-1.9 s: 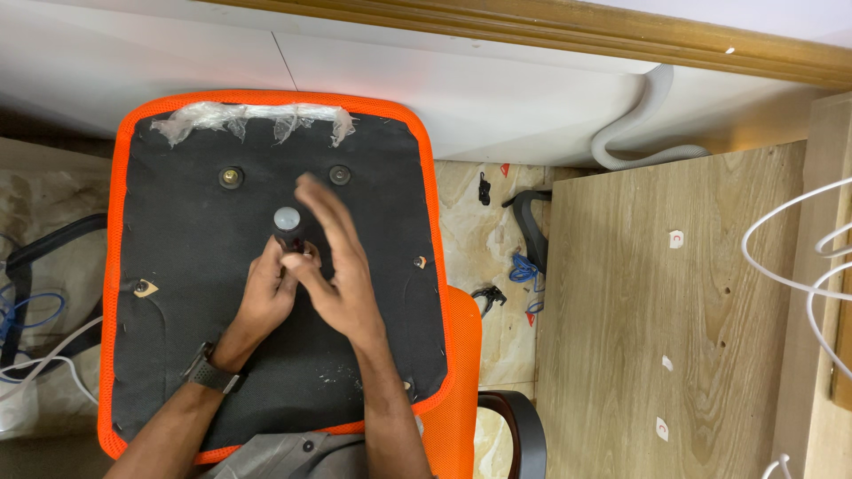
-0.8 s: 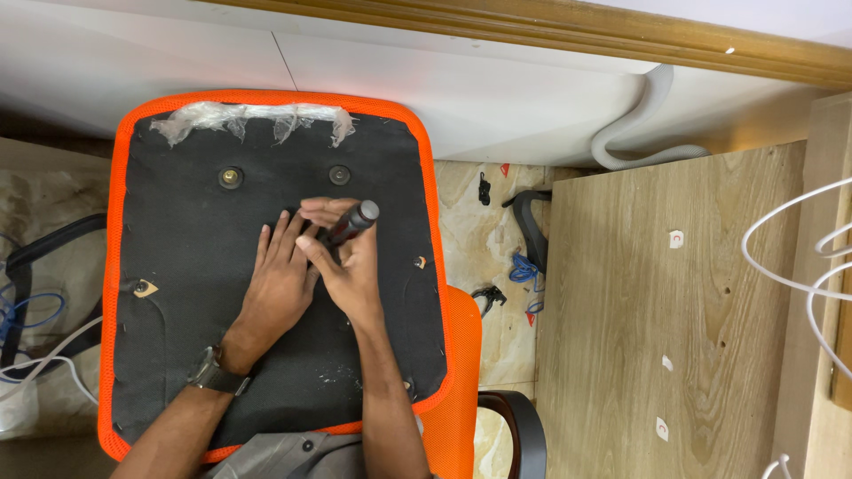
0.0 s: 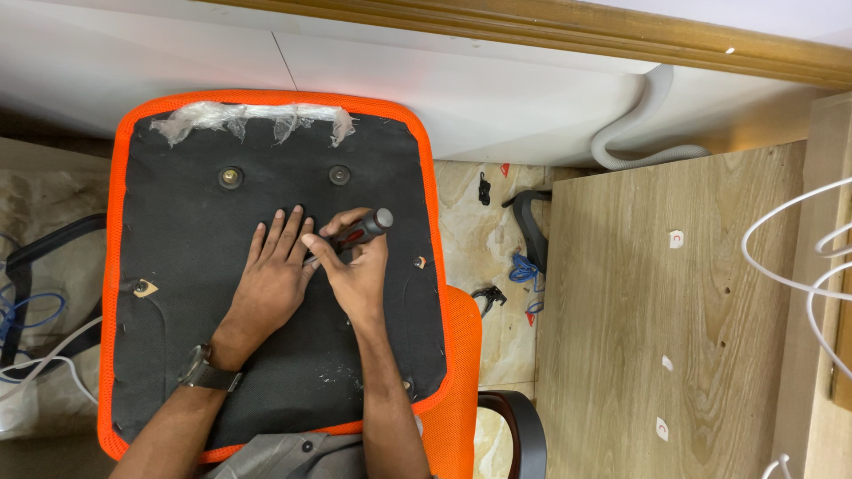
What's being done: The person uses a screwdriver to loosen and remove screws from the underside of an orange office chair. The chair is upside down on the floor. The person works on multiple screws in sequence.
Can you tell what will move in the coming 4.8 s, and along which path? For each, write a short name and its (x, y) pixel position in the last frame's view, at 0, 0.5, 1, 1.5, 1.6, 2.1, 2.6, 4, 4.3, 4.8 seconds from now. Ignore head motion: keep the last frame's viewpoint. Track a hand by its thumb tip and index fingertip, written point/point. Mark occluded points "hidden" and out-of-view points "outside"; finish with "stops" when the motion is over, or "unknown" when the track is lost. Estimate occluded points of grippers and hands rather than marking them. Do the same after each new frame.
right hand: (309, 237)/(334, 212) (319, 242)/(341, 212) (328, 246)/(350, 215) (325, 243)/(346, 214) (327, 239)/(351, 215) (324, 248)/(348, 212) (318, 248)/(340, 211) (318, 249)/(344, 218) (324, 247)/(351, 215) (317, 251)/(341, 218)

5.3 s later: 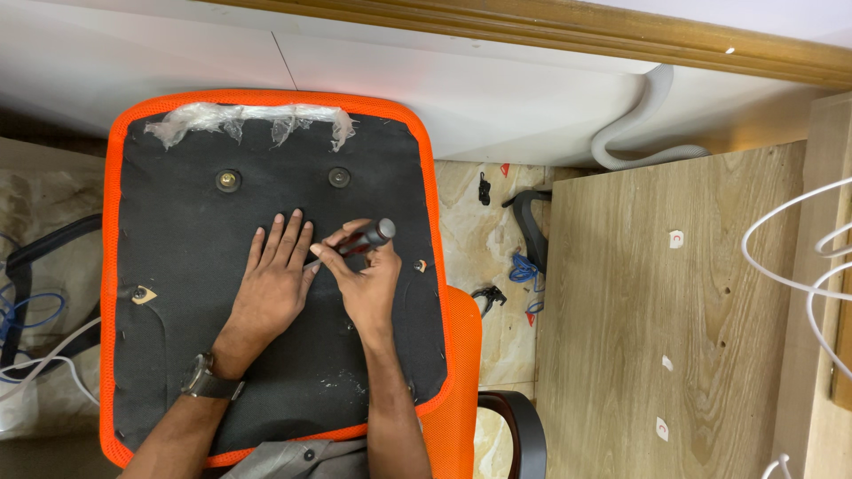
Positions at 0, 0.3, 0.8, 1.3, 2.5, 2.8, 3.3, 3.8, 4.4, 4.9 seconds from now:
black and red screwdriver: (355, 242) (348, 240) (357, 238) (350, 234) (363, 240) (362, 238) (364, 253) (361, 264) (364, 253) (362, 257)
right hand: (314, 246)/(341, 219) (311, 250)/(336, 220) (317, 248)/(347, 215) (320, 247)/(349, 215) (330, 245)/(358, 222) (340, 249)/(365, 220) (343, 257)/(367, 234) (326, 263)/(355, 244) (334, 263)/(361, 236) (329, 261)/(357, 237)

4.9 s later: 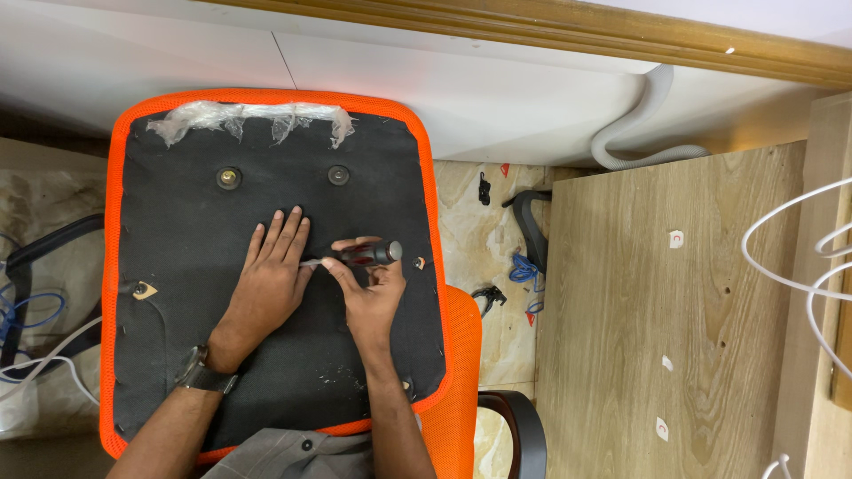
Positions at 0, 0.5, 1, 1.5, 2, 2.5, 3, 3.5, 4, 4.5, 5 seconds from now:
black and red screwdriver: (359, 255) (365, 251) (361, 251) (365, 253) (360, 255) (335, 248) (390, 249) (451, 244) (458, 288) (327, 255) (330, 236)
orange chair seat with black underside: (273, 273) (273, 273) (273, 273) (272, 272) (271, 275) (274, 276) (275, 279) (272, 276) (278, 316) (283, 302) (282, 301)
left hand: (312, 264)/(305, 222) (312, 264)/(305, 222) (311, 263)/(304, 222) (312, 263)/(303, 222) (309, 266)/(301, 223) (309, 268)/(304, 228) (325, 296)/(305, 240) (175, 231)/(92, 219) (170, 267)/(94, 264) (293, 253)/(288, 213) (303, 290)/(324, 250)
right hand: (327, 259)/(355, 236) (335, 260)/(367, 230) (334, 258)/(363, 234) (336, 258)/(370, 229) (331, 267)/(359, 236) (313, 265)/(328, 229) (365, 233)/(384, 220) (422, 233)/(455, 252) (429, 283)/(456, 296) (323, 269)/(337, 233) (310, 242)/(334, 208)

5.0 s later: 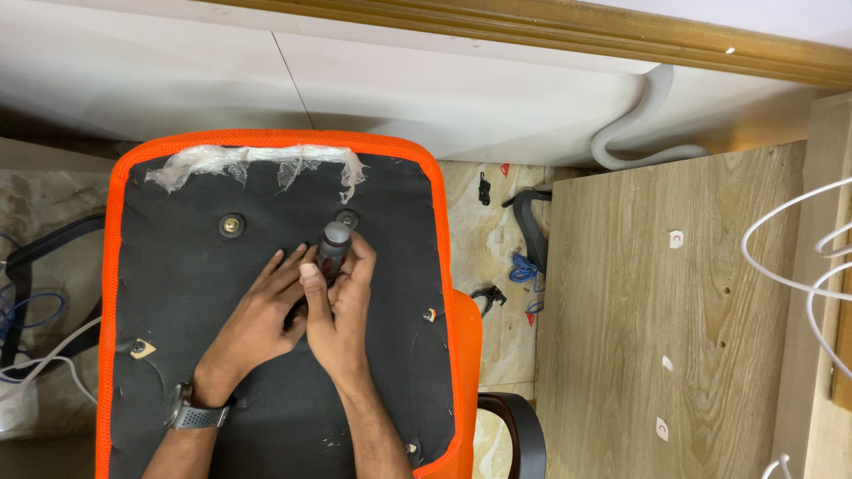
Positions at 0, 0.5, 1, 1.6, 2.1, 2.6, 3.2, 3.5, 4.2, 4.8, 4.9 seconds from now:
black and red screwdriver: (328, 261) (334, 272) (340, 278) (339, 280) (346, 269) stops
left hand: (300, 311)/(322, 270) (314, 306)/(319, 283) (296, 290)/(304, 253) (284, 286)/(294, 250) (293, 287)/(297, 251) (296, 287)/(289, 245) stops
right hand: (307, 268)/(331, 232) (312, 283)/(330, 254) (310, 281)/(330, 258) (309, 279)/(335, 258) (317, 278)/(346, 249) (308, 275)/(334, 250) (310, 279)/(334, 250) (314, 279)/(341, 246) stops

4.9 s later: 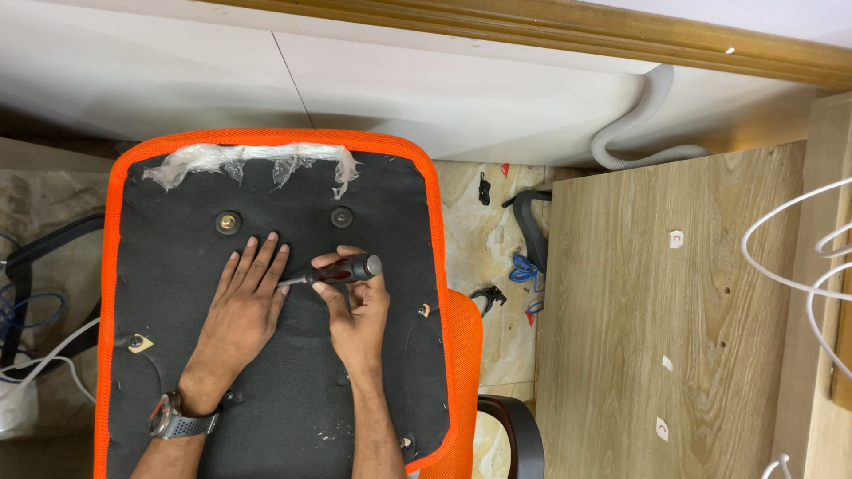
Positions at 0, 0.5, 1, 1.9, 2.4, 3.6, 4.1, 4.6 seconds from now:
right hand: (312, 285)/(338, 254) (312, 281)/(338, 254) (314, 286)/(343, 252) (312, 286)/(342, 256) (315, 284)/(342, 252) (299, 296)/(323, 264) (301, 290)/(327, 262) (303, 292)/(328, 259)

